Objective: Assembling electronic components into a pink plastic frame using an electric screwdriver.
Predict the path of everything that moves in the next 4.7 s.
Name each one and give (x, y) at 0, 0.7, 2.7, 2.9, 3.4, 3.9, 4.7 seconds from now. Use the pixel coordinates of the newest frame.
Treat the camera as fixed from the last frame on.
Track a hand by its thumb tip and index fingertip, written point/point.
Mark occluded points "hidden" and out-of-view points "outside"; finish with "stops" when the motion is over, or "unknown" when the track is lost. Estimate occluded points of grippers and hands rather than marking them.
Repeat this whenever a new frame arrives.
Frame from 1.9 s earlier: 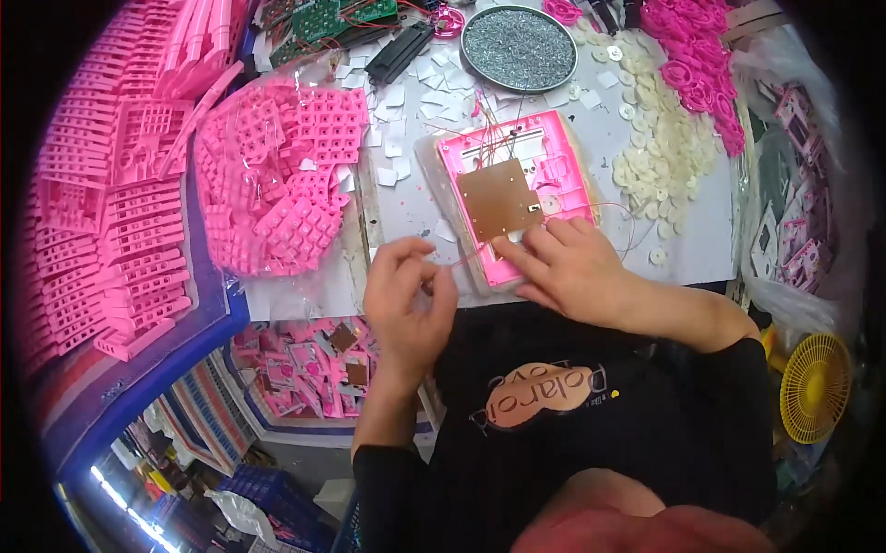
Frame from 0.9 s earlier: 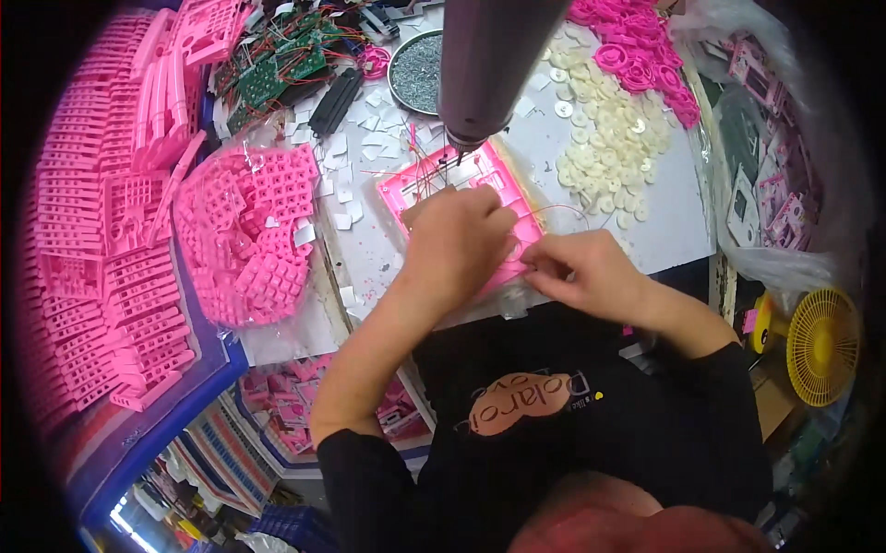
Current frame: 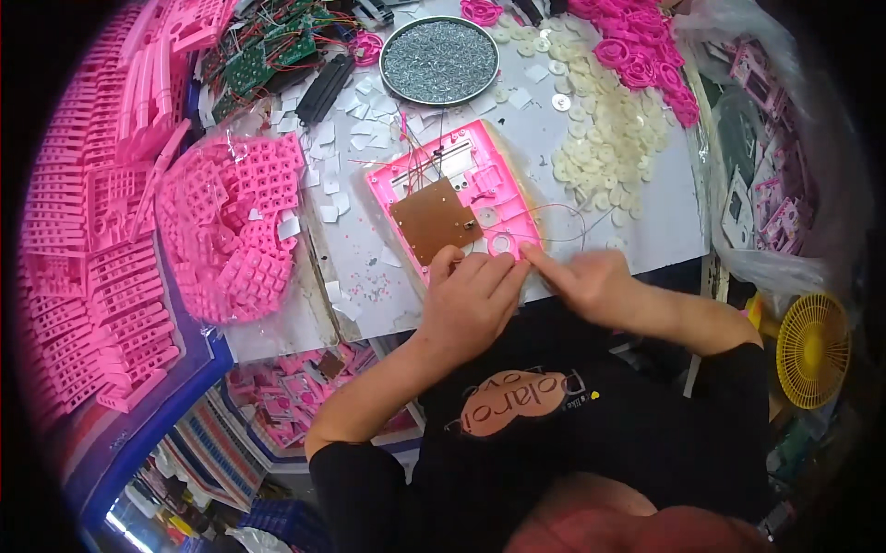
left hand: (514, 287)/(524, 264) (415, 209)/(404, 195) (382, 183)/(382, 179) (389, 178)/(381, 177) (415, 179)/(413, 173) (443, 188)/(439, 179) (430, 175)/(421, 171)
right hand: (558, 282)/(527, 248) (435, 176)/(437, 164) (418, 151)/(381, 141) (402, 146)/(373, 143) (460, 174)/(456, 164) (484, 207)/(481, 198) (457, 178)/(454, 163)

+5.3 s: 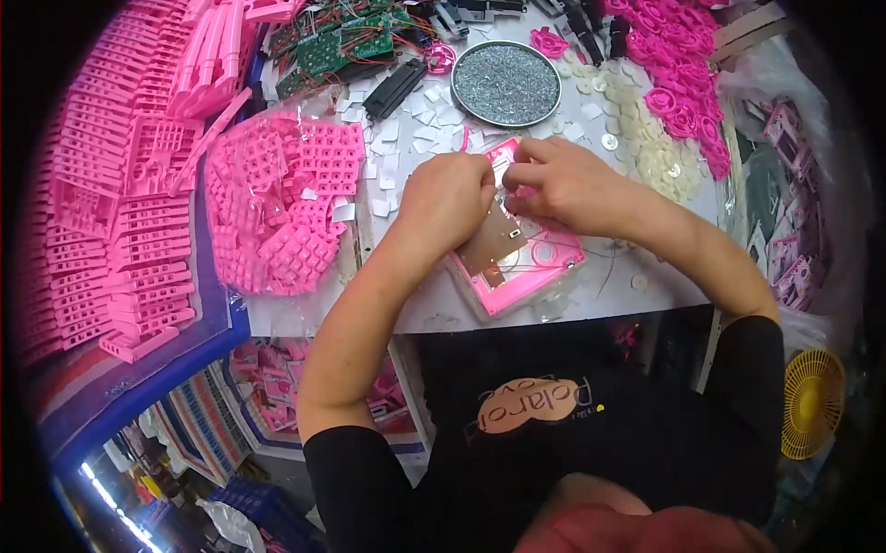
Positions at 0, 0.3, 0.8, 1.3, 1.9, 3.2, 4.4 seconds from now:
left hand: (488, 187)/(478, 185) (485, 183)/(478, 183) (489, 295)/(485, 255) (437, 248)/(434, 228) (469, 215)/(465, 210) (484, 234)/(486, 223) (478, 225)/(476, 217)
right hand: (526, 209)/(513, 201) (519, 216)/(511, 200) (521, 228)/(512, 211) (437, 196)/(438, 182) (486, 214)/(485, 201) (513, 235)/(514, 223) (518, 228)/(500, 207)

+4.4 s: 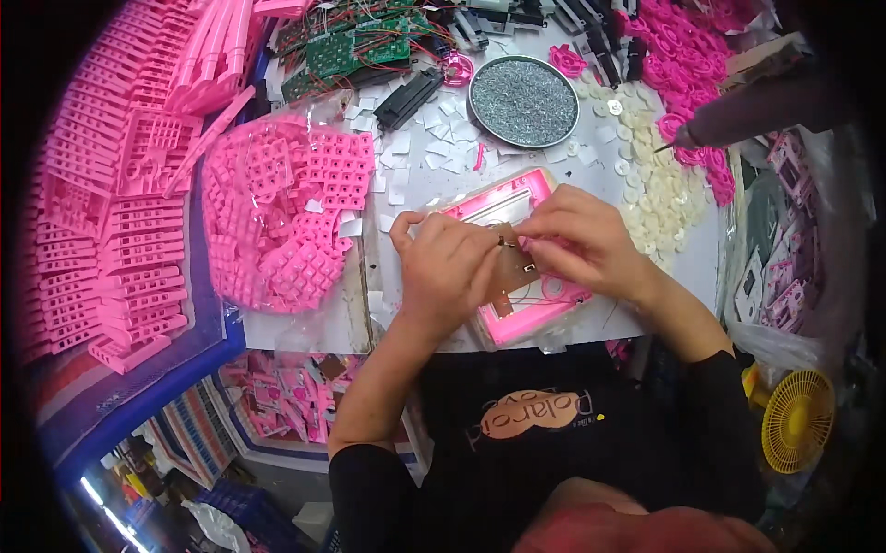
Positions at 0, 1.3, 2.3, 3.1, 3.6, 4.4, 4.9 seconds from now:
black and grey plastic component: hidden hidden (635, 51) (505, 257) (506, 250) (503, 267) (494, 273)
left hand: (491, 248)/(491, 240) (485, 250)/(483, 244) (476, 240)/(472, 240) (477, 243)/(473, 243) (470, 245)/(467, 242) (483, 259)/(483, 252) (485, 249)/(475, 242)
right hand: (533, 253)/(518, 232) (557, 259)/(539, 235) (627, 55)/(636, 39) (537, 269)/(517, 240) (528, 257)/(516, 225) (526, 262)/(506, 242) (524, 288)/(515, 266)

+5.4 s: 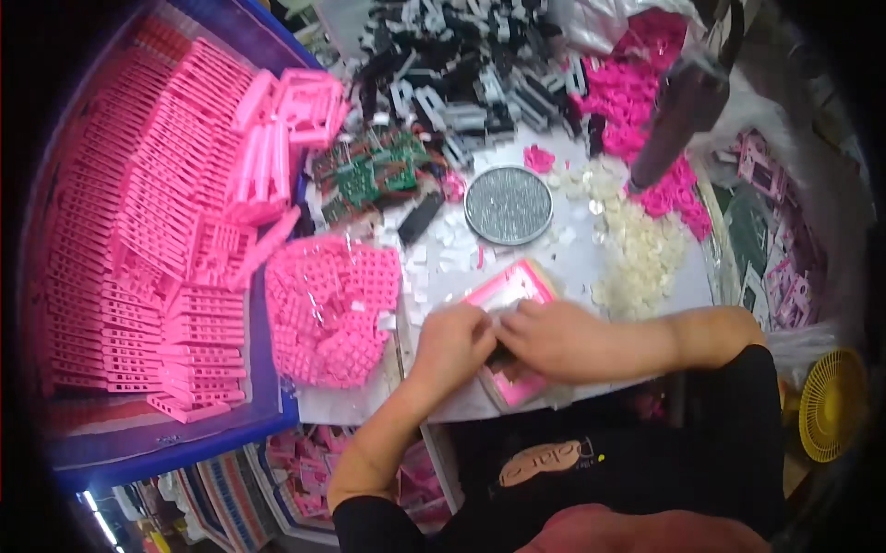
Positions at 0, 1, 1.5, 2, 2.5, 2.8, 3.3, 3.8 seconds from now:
electric screwdriver: (678, 118) (635, 214) (591, 312) (610, 286) (617, 285) (593, 292) (571, 306) (608, 187)
black and grey plastic component: (501, 348) (523, 321) (508, 327) (510, 328) (509, 334) (505, 336) (508, 345) (517, 332)
left hand: (489, 333)/(480, 330) (513, 308)/(497, 320) (509, 359)/(504, 355) (489, 336)/(480, 324) (494, 337)/(472, 324) (503, 360)/(482, 339) (510, 366)/(489, 340) (492, 341)/(483, 330)
right hand: (523, 363)/(511, 342) (592, 238)/(578, 203) (542, 367)/(534, 328) (561, 328)/(556, 285) (566, 335)/(562, 289) (533, 337)/(529, 298) (504, 344)/(504, 311) (527, 234)/(517, 182)

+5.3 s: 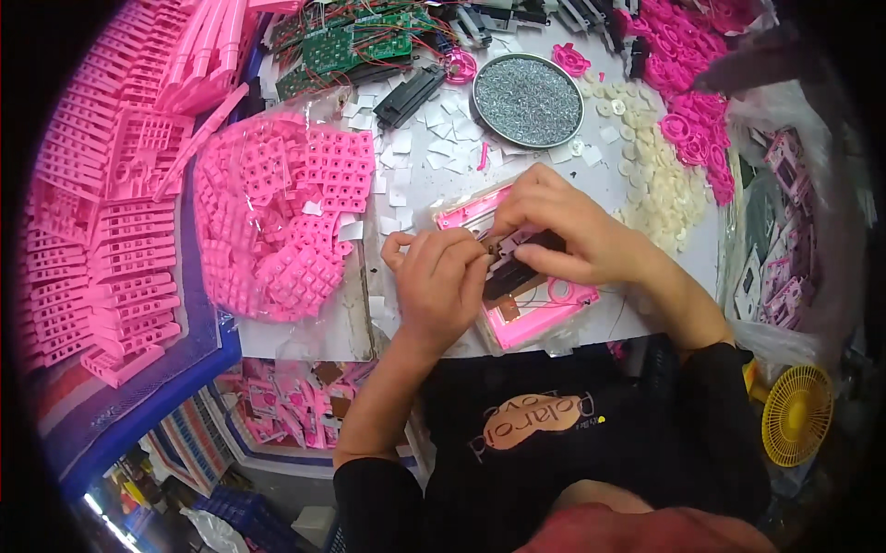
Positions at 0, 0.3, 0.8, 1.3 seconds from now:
left hand: (484, 256)/(479, 251) (471, 250)/(468, 246) (468, 249)/(466, 244) (489, 257)/(486, 248)
right hand: (521, 256)/(511, 241) (528, 280)/(512, 251) (521, 253)/(513, 228) (542, 270)/(524, 233)

